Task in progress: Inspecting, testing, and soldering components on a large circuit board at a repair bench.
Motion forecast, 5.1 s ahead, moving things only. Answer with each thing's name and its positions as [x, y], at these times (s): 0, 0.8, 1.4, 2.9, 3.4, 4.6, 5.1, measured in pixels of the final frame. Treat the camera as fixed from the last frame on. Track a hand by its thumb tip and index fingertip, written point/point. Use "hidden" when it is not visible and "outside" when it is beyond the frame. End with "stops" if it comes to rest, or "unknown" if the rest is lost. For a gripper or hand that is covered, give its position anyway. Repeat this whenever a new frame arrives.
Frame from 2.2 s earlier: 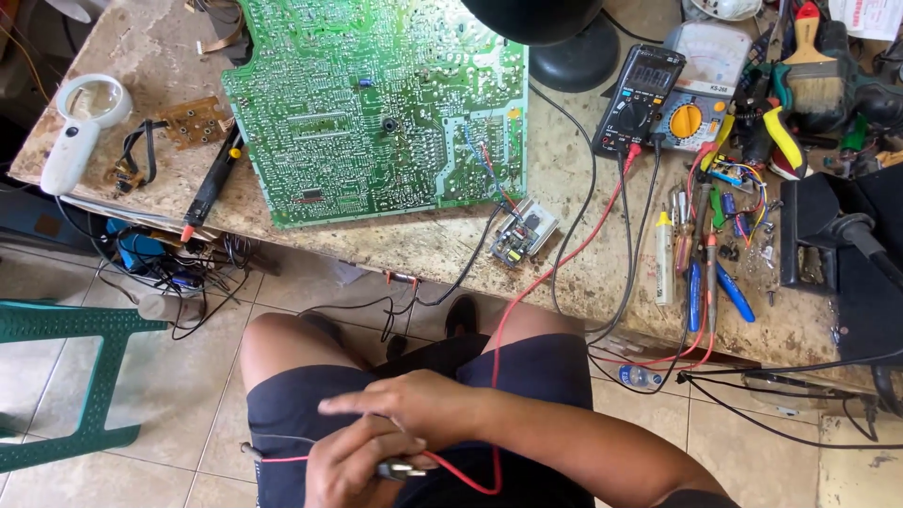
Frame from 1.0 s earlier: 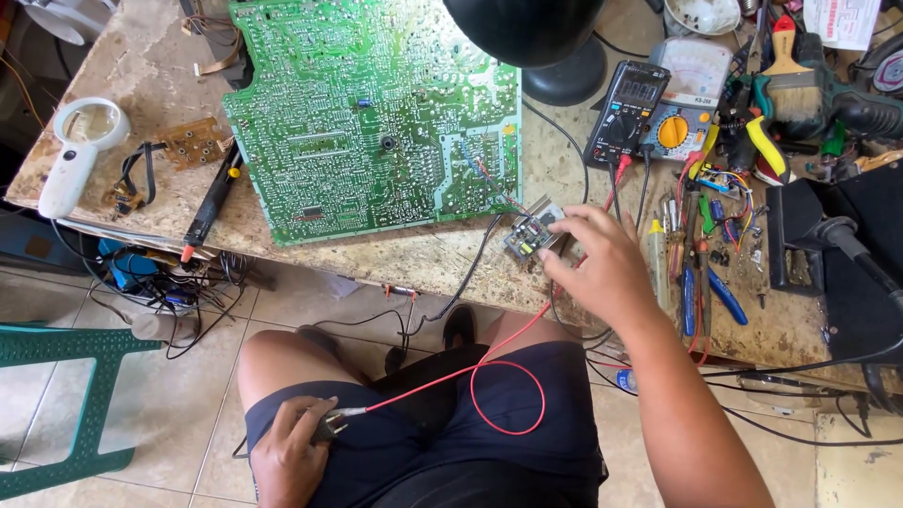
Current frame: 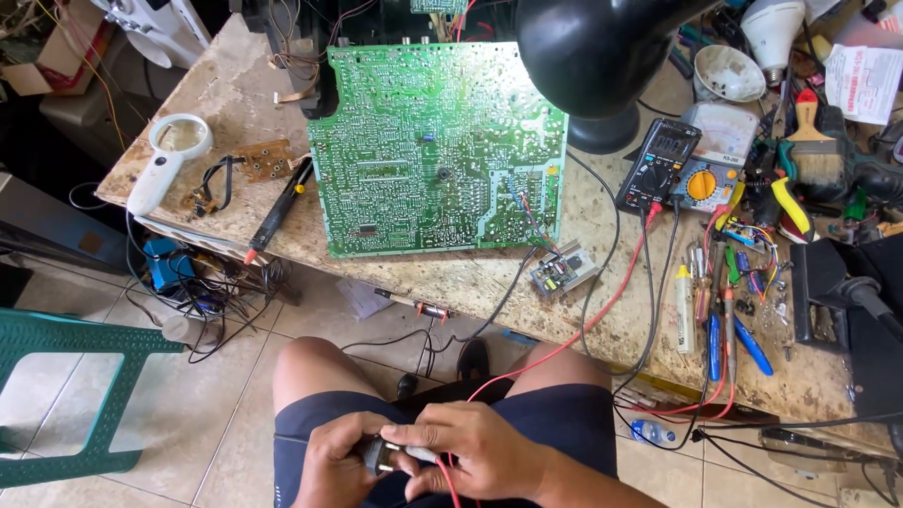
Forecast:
white magnifying glass: [168, 159] [168, 159] [168, 159] [439, 254] [445, 259] [462, 275] [462, 273]
red multimeter probe: [415, 450] [608, 305] [635, 276] [588, 207] [571, 225] [540, 252] [542, 249]
black power plug with cord: [375, 454] [338, 373] [312, 371] [347, 350] stops
left hand: [412, 458]/[393, 438] [363, 378]/[336, 368] [327, 355]/[314, 359] [452, 266]/[424, 246] [453, 266]/[427, 251] [475, 286]/[441, 268] [474, 285]/[441, 266]
right hand: [409, 490]/[386, 431] [596, 308]/[594, 292] [620, 285]/[620, 272] [587, 208]/[586, 195] [569, 224]/[573, 215] [519, 247]/[528, 250] [521, 242]/[530, 241]

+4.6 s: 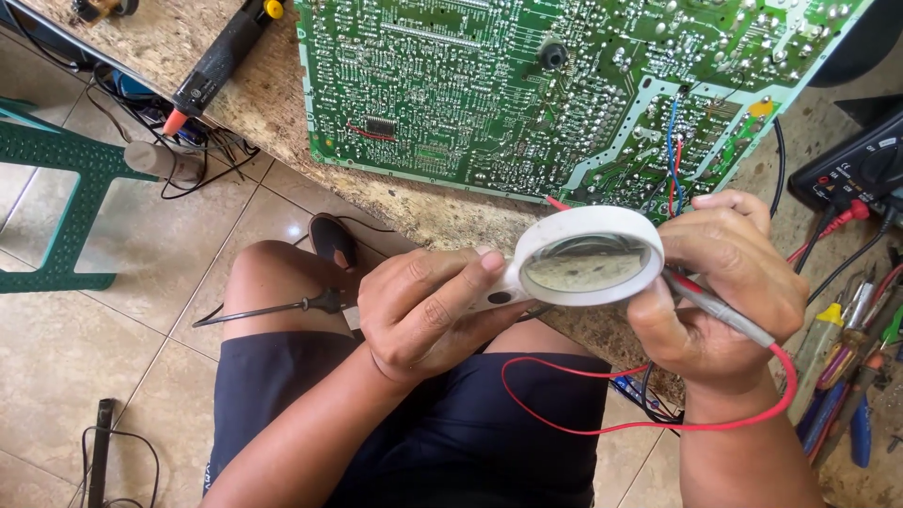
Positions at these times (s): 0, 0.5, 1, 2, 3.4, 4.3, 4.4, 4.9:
red multimeter probe: [677, 282] [681, 277] [694, 273] [699, 265] [733, 270] [732, 287] [728, 290] [720, 291]
right hand: [643, 262]/[649, 262] [649, 250]/[660, 249] [652, 241]/[668, 240] [663, 243]/[673, 235] [696, 240]/[695, 234] [697, 258]/[687, 262] [692, 259]/[689, 262] [667, 290]/[689, 271]

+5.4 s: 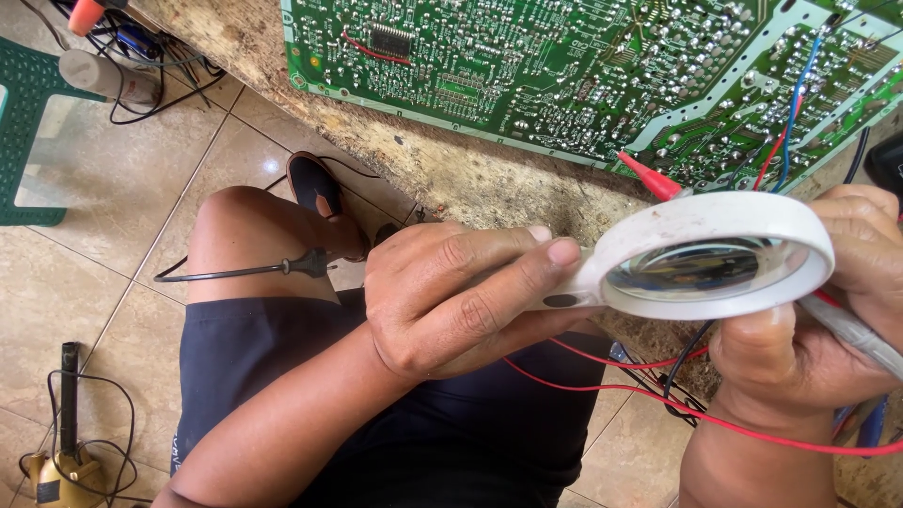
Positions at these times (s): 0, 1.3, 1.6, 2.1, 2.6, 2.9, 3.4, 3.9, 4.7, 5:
white magnifying glass: [594, 279] [589, 285] [586, 285] [584, 287] [581, 285] [580, 284] [583, 280] [579, 280] [560, 276] [554, 275]
red multimeter probe: [818, 302] [819, 304] [820, 299] [807, 303] [803, 303] [804, 303] [815, 294] [812, 292] [793, 292] [793, 291]
left hand: [592, 300]/[562, 251] [591, 308]/[557, 258] [583, 309]/[555, 258] [578, 310]/[554, 260] [577, 311]/[550, 260] [582, 311]/[550, 255] [584, 310]/[552, 253] [580, 312]/[548, 253] [568, 304]/[532, 251] [565, 302]/[526, 250]
right hand: [757, 299]/[757, 261] [764, 283]/[755, 261] [771, 269]/[756, 255] [755, 282]/[742, 263] [748, 287]/[738, 262] [751, 288]/[738, 261] [767, 278]/[748, 254] [771, 274]/[750, 259] [756, 263]/[751, 255] [753, 260]/[749, 254]

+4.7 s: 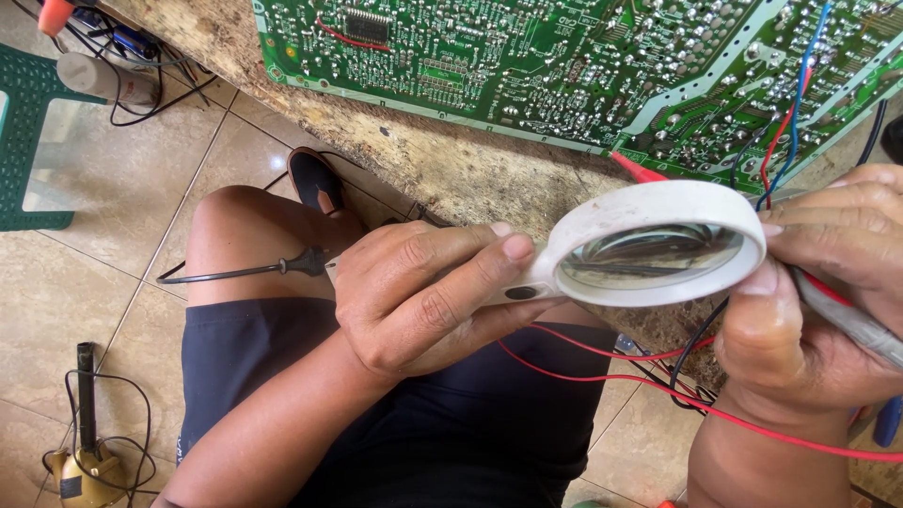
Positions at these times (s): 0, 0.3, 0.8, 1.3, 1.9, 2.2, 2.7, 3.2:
white magnifying glass: [549, 271] [542, 270] [519, 264] [524, 259] [580, 253] [580, 256] [571, 252] [572, 257]
red multimeter probe: [800, 281] [800, 280] [794, 283] [793, 282] [831, 284] [824, 281] stops
left hand: [558, 300]/[517, 246] [556, 298]/[511, 245] [528, 291]/[487, 241] [541, 287]/[497, 236] [587, 273]/[554, 230] [579, 282]/[552, 233] [583, 274]/[541, 229] [572, 285]/[541, 232]
right hand: [759, 251]/[755, 243] [756, 248]/[752, 242] [753, 251]/[747, 248] [750, 255]/[745, 247] [789, 269]/[804, 247] [786, 258]/[784, 251] [782, 262]/[788, 243] [777, 265]/[770, 253]

